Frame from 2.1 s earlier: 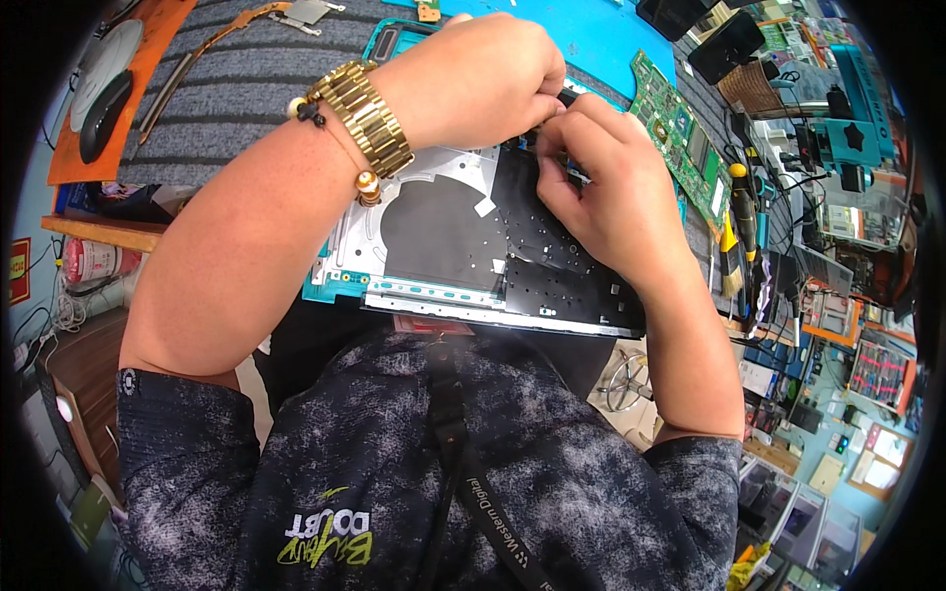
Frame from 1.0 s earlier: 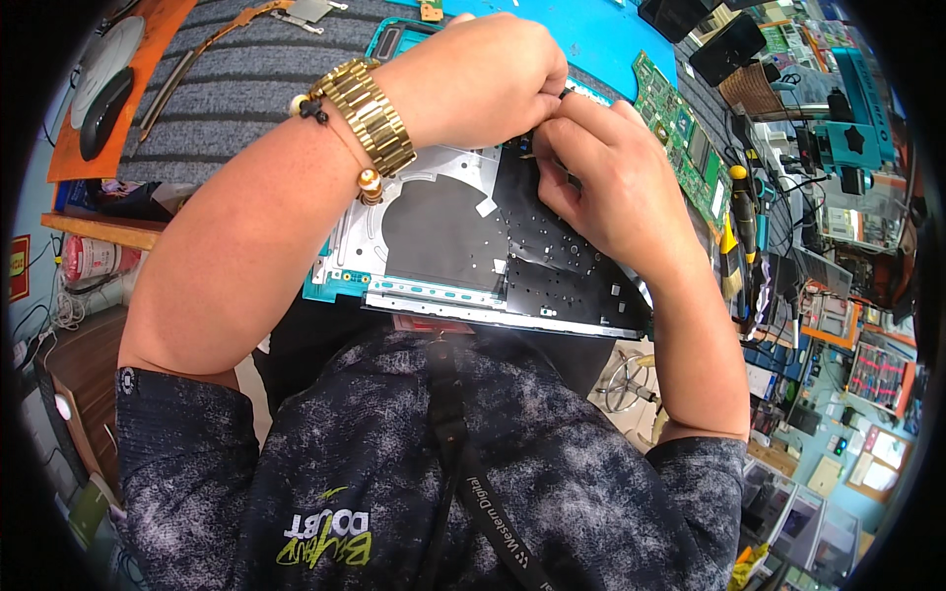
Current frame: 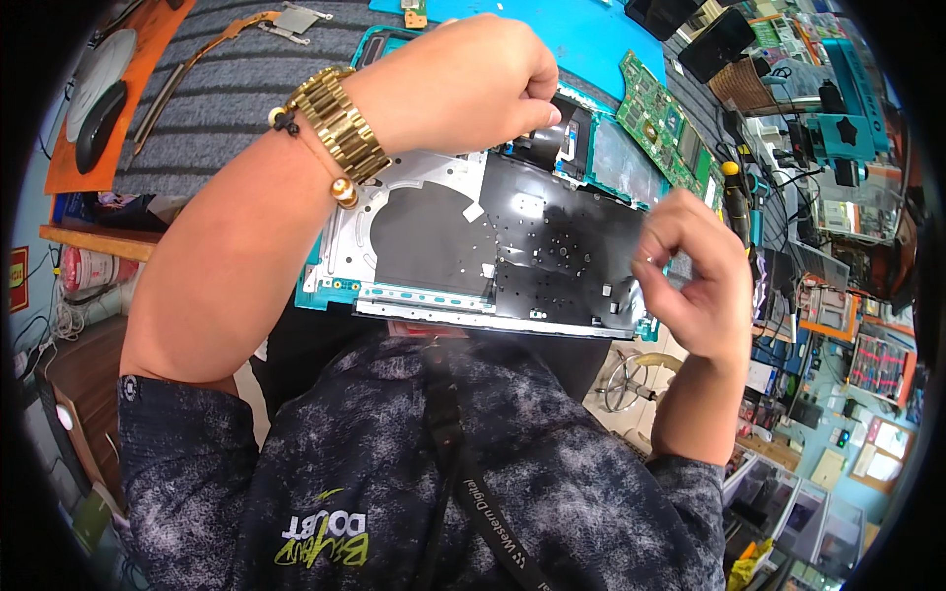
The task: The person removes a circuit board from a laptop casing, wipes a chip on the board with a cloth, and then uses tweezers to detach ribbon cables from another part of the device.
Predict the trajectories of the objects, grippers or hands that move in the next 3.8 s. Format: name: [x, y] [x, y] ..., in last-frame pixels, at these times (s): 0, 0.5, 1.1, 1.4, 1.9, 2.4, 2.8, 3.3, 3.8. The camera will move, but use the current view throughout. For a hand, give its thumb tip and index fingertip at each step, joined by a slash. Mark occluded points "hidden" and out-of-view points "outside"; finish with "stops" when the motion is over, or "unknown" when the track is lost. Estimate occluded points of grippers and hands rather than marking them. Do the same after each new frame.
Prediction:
wide flat ribbon cable with blue tip: [545, 139] [541, 165] [534, 199] [537, 207] [538, 210] [534, 212] [527, 215] stops
left hand: [545, 118]/[515, 109] [535, 170]/[526, 148] [479, 164]/[509, 130] [475, 143]/[491, 124] [476, 138]/[490, 119] [484, 143]/[506, 130] [487, 140]/[499, 132] [483, 132]/[487, 124] [484, 134]/[495, 123]
right hand: [641, 270]/[649, 261] [692, 364]/[693, 362] [625, 264]/[640, 207] [553, 224]/[527, 159] [549, 239]/[528, 176] [549, 236]/[526, 181] [551, 250]/[518, 179] stops

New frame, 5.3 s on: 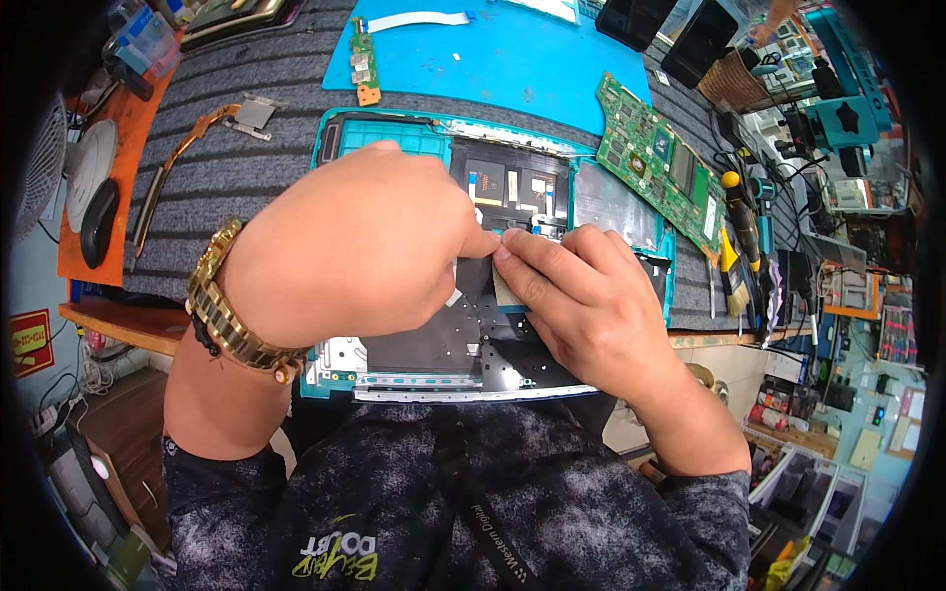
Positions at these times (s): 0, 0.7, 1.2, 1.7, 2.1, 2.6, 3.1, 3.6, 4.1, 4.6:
left hand: [425, 260]/[468, 242] [421, 267]/[455, 243] [428, 268]/[464, 243] [419, 272]/[447, 246] [414, 242]/[416, 227] [414, 236]/[415, 224] [421, 238]/[412, 225] [427, 226]/[409, 223] [440, 231]/[429, 217] [464, 288]/[471, 234]
right hand: [539, 306]/[503, 255] [547, 309]/[524, 266] [555, 311]/[511, 259] [574, 320]/[537, 267] [551, 312]/[524, 265] [537, 309]/[505, 262] [530, 302]/[487, 258] [533, 329]/[519, 265] [522, 312]/[519, 264] [525, 313]/[532, 259]

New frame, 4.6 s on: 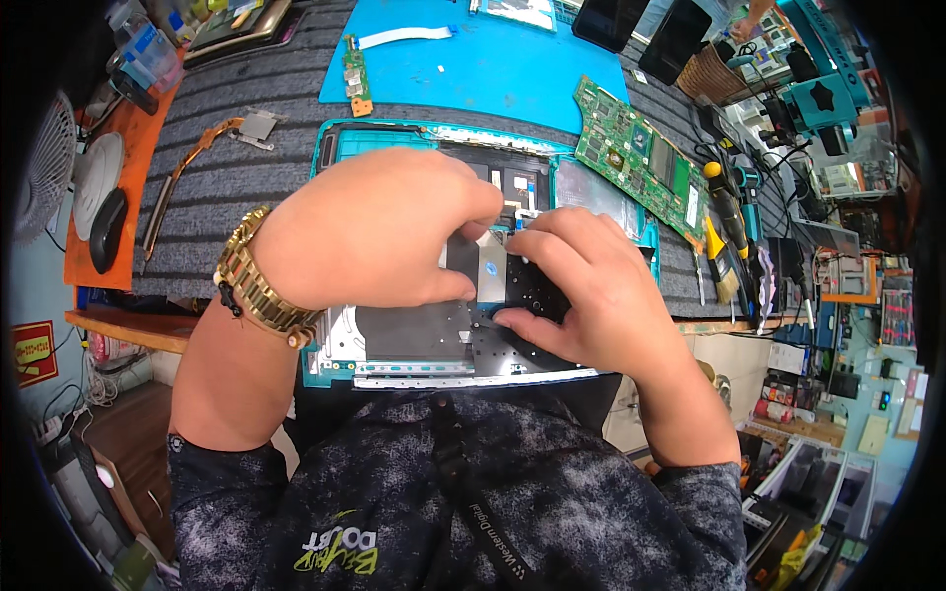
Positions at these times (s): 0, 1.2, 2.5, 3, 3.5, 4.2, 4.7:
wide flat ribbon cable with blue tip: [492, 272] [496, 253] [503, 210] stops
left hand: [456, 282]/[460, 230] [447, 265]/[440, 231] [489, 224]/[473, 200] [485, 213]/[470, 198] stops
right hand: [514, 304]/[517, 251] [506, 284]/[518, 231] [533, 279]/[511, 244] [523, 289]/[495, 244] [519, 293]/[493, 246] [516, 290]/[494, 243] [511, 291]/[492, 245]

